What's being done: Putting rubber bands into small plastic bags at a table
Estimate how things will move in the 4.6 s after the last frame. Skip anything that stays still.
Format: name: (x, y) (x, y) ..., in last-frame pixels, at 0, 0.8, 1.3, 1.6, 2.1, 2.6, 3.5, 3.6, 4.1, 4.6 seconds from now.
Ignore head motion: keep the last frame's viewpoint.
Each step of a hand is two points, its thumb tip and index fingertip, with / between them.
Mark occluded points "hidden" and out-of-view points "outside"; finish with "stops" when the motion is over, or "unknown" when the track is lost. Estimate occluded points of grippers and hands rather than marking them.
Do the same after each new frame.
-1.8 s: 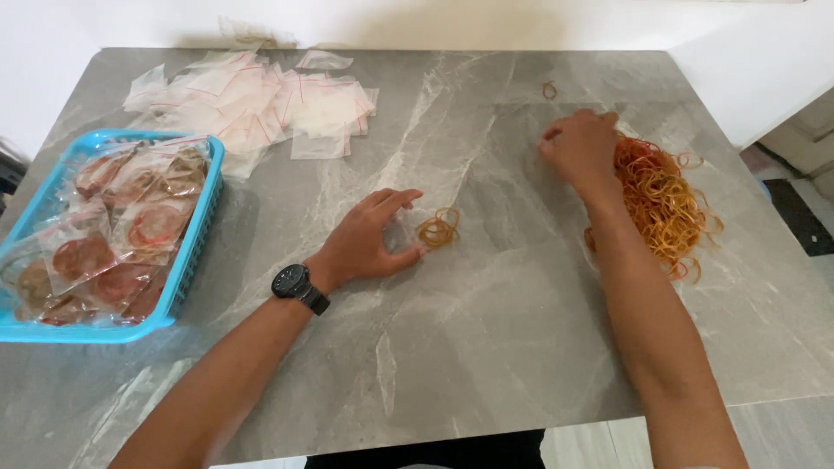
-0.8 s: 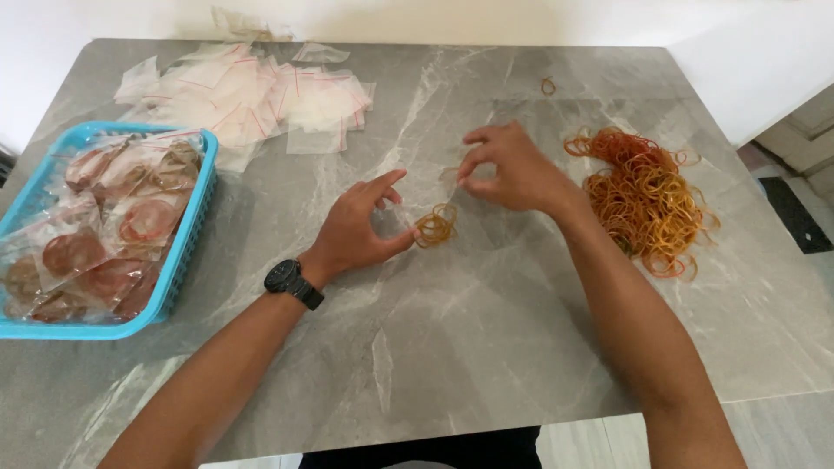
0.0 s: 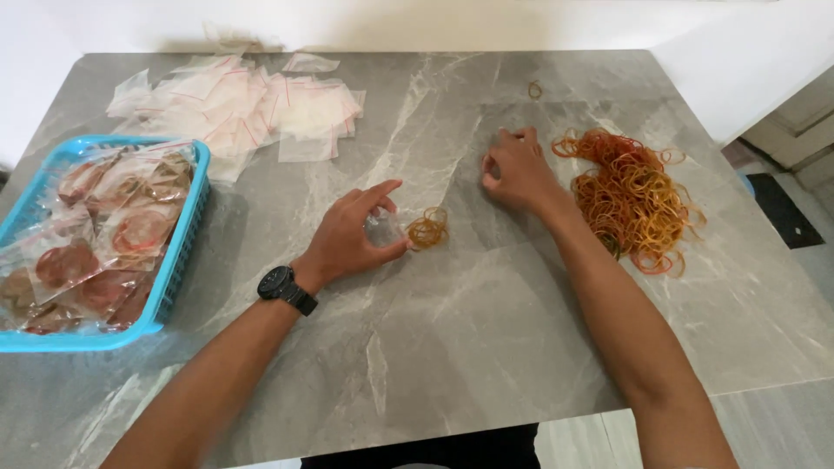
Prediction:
small bunch of yellow-brown rubber bands: (427, 229) (427, 229) (427, 229) (424, 233) (417, 230) (422, 218) (412, 230) (417, 231) (416, 231) (395, 233)
left hand: (413, 241)/(400, 183) (413, 241)/(404, 184) (418, 242)/(408, 183) (414, 246)/(408, 187) (414, 245)/(406, 186) (413, 249)/(409, 191) (412, 249)/(413, 198) (412, 250)/(412, 199) (419, 257)/(396, 195) (419, 261)/(396, 216)
right hand: (486, 179)/(491, 174) (478, 166)/(487, 165) (440, 202)/(455, 205) (442, 244)/(436, 236) (427, 235)/(430, 231) (428, 216)/(435, 224) (417, 260)/(392, 251) (421, 252)/(394, 246) (423, 253)/(417, 219) (405, 242)/(401, 235)

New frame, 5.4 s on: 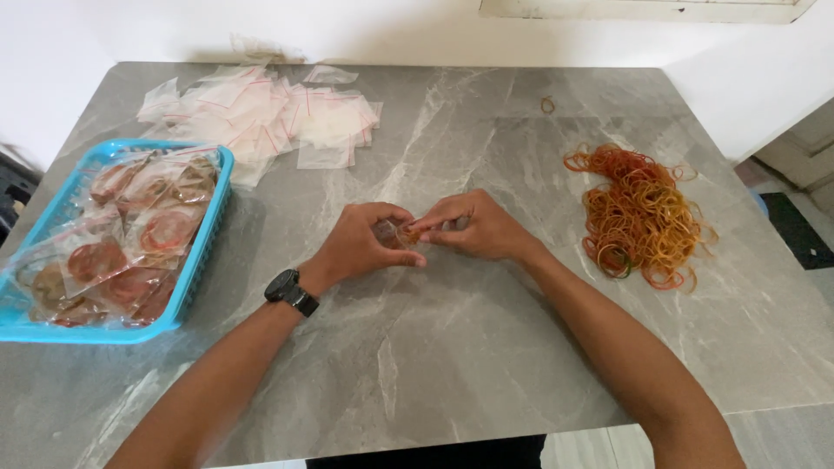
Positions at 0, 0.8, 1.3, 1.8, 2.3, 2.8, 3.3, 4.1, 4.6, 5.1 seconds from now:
small clear zip bag: (395, 234) (415, 238) (409, 259) (414, 252) (418, 252) (414, 243) (423, 247) (426, 242) (420, 249) (415, 246)
small bunch of yellow-brown rubber bands: (405, 237) (412, 238) (407, 260) (411, 259) (416, 257) (411, 251) (423, 255) (426, 248) (420, 255) (414, 251)
left hand: (427, 265)/(414, 223) (449, 271)/(440, 211) (422, 218)/(417, 216) (426, 214)/(420, 209) (421, 212)/(420, 212) (406, 203)/(404, 204) (431, 218)/(424, 216) (418, 216)/(414, 213) (412, 218)/(411, 214) (405, 213)/(405, 210)
right hand: (420, 243)/(412, 228) (449, 257)/(437, 263) (422, 238)/(404, 254) (423, 234)/(416, 251) (424, 208)/(449, 249) (429, 224)/(422, 214) (438, 216)/(437, 197) (436, 217)/(434, 217) (429, 224)/(429, 224) (438, 221)/(436, 222)

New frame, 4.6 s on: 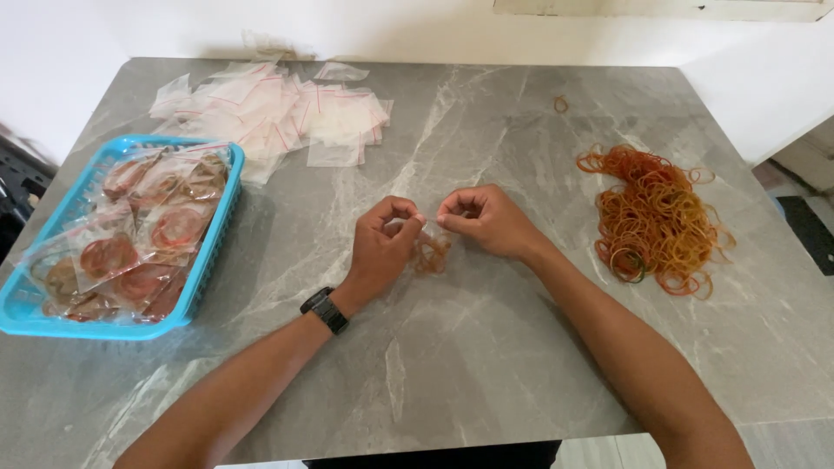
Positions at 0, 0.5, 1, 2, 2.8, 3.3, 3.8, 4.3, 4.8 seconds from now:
small clear zip bag: (430, 249) (425, 246) (426, 248) (431, 247) (429, 233) (207, 143) (202, 150) (196, 157) (196, 157)
small bunch of yellow-brown rubber bands: (430, 255) (424, 251) (424, 255) (430, 252) (426, 243) (207, 141) (203, 146) (199, 149) (196, 152)
left hand: (423, 218)/(422, 214) (416, 212)/(416, 210) (430, 222)/(427, 218) (426, 220)/(424, 218) (447, 237)/(439, 224) (228, 117)/(204, 106) (188, 174)/(179, 149) (253, 141)/(205, 98) (376, 162)/(354, 158)
right hand: (440, 224)/(440, 224) (449, 221)/(447, 222) (445, 223)/(445, 224) (449, 219)/(448, 217) (455, 211)/(452, 211) (455, 208)/(455, 210) (452, 210)/(453, 216) stops

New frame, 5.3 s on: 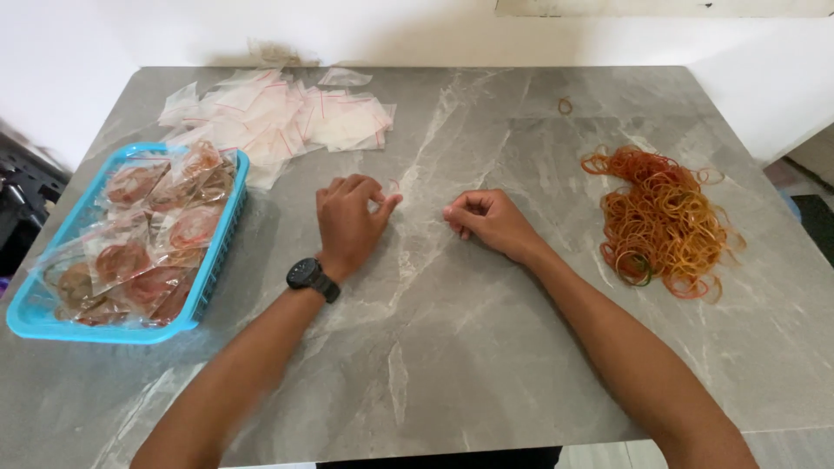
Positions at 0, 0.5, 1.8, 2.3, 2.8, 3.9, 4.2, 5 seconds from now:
small clear zip bag: (374, 205) (429, 227) (431, 229) (421, 223) (406, 218) stops
left hand: (396, 198)/(380, 206) (455, 239)/(434, 203) (450, 237)/(442, 208) (434, 229)/(432, 201) (434, 225)/(419, 192) (440, 232)/(418, 190) stops
right hand: (447, 213)/(447, 220) (441, 215)/(436, 224) (429, 243)/(425, 219) (411, 250)/(406, 244) (468, 184)/(470, 183) (451, 222)/(449, 216) (530, 174)/(538, 166) (441, 228)/(442, 214)

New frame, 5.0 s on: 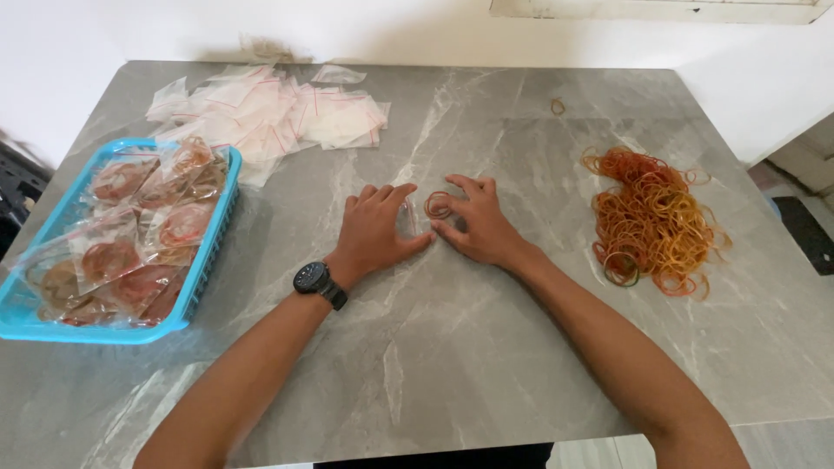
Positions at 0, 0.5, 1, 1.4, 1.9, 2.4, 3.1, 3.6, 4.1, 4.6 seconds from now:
small bunch of red-orange rubber bands: (438, 206) (445, 228) stops
left hand: (436, 235)/(414, 188) (439, 236)/(414, 189) (438, 237)/(413, 188) (440, 238)/(414, 189) (435, 247)/(419, 191) (430, 233)/(416, 191) (432, 235)/(417, 192) (417, 242)/(417, 191) (414, 237)/(417, 193) (407, 219)/(416, 191)
right hand: (434, 227)/(435, 213) (489, 172)/(492, 172) (584, 164)/(595, 168) (473, 174)/(478, 173) (501, 173)/(502, 168) (593, 156)/(597, 167) (449, 222)/(443, 215) (603, 167)/(615, 173) (607, 163)/(612, 173) (446, 238)/(452, 232)

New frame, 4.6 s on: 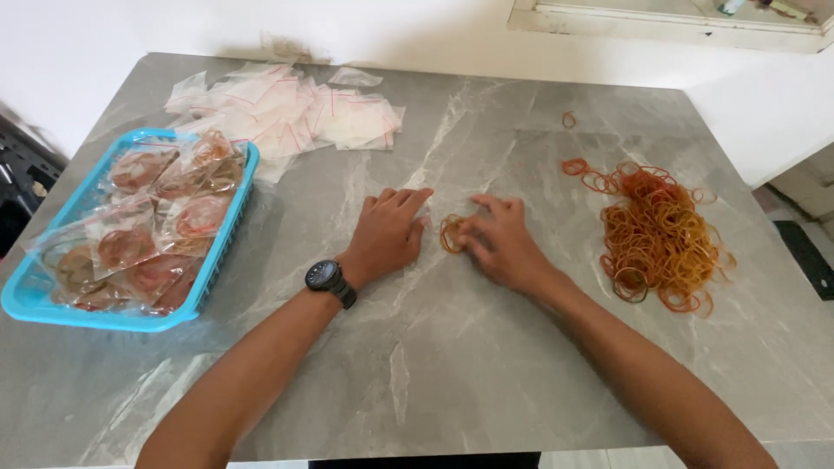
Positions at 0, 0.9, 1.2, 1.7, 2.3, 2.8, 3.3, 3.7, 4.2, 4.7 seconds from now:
small clear zip bag: (421, 220) (423, 215) (425, 213) (428, 215) (428, 212) (428, 213) (426, 230) stops
left hand: (421, 221)/(431, 194) (425, 212)/(432, 193) (424, 208)/(436, 193) (425, 209)/(435, 193) (425, 209)/(434, 193) (425, 212)/(434, 193) (432, 251)/(435, 208) (426, 254)/(437, 212) (438, 256)/(442, 210) (439, 256)/(440, 211)
right hand: (458, 242)/(464, 237) (607, 148)/(606, 151) (527, 155)/(530, 153) (467, 240)/(461, 233) (588, 165)/(593, 176) (484, 195)/(490, 195) (457, 248)/(461, 244) (467, 247)/(474, 246) (486, 211)/(479, 207) (504, 215)/(501, 218)

